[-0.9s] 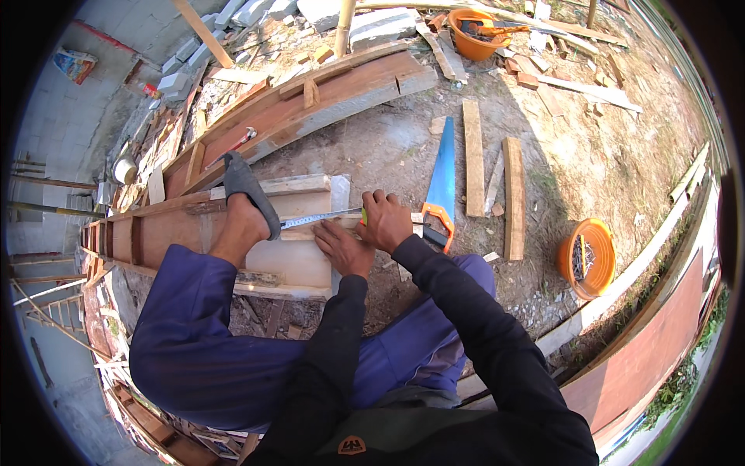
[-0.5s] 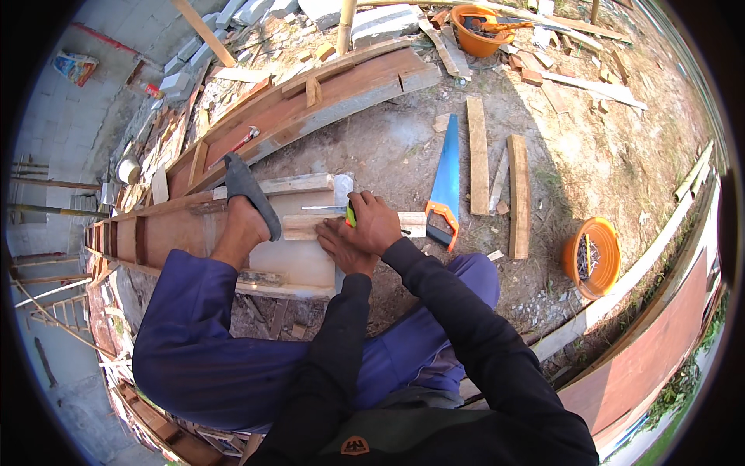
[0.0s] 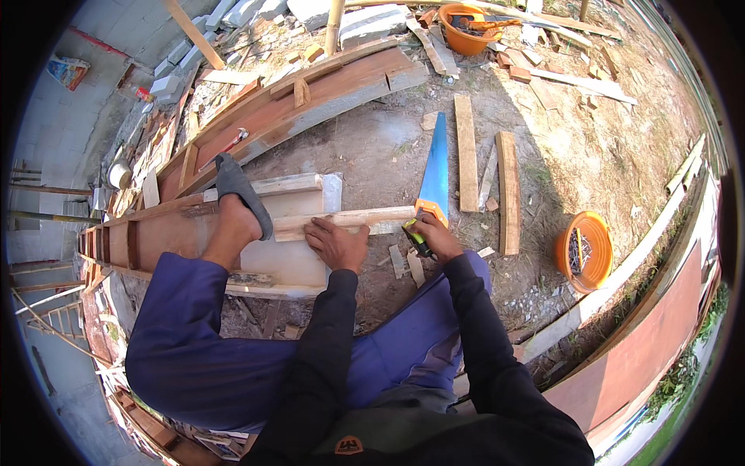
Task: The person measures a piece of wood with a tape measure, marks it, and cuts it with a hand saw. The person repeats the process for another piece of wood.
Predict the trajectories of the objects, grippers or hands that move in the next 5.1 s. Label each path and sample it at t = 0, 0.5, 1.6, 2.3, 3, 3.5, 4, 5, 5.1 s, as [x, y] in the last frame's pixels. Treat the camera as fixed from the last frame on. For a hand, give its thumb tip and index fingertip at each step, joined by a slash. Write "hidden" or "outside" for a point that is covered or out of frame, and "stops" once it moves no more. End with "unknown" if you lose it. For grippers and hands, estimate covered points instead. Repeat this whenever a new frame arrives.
green and black tape measure: [416, 235] [429, 224] [578, 240] [576, 249] stops
hand saw with blue blade and orange handle: [434, 184] [434, 184] [434, 184] [437, 180] [376, 234] [365, 249] [361, 263] [370, 259] [370, 260]
left hand: [364, 227]/[313, 220] [363, 225]/[313, 217] [355, 217]/[339, 211] [359, 221]/[348, 212] [366, 217]/[356, 207] [364, 217]/[355, 211] [365, 220]/[355, 212] [362, 207]/[353, 203] [361, 207]/[351, 202]
right hand: [410, 226]/[411, 226] [422, 223]/[425, 217] [569, 239]/[585, 242] [421, 232]/[427, 218] [383, 295]/[396, 271] [368, 308]/[382, 282] [364, 310]/[379, 284] [378, 302]/[386, 280] [379, 303]/[387, 281]

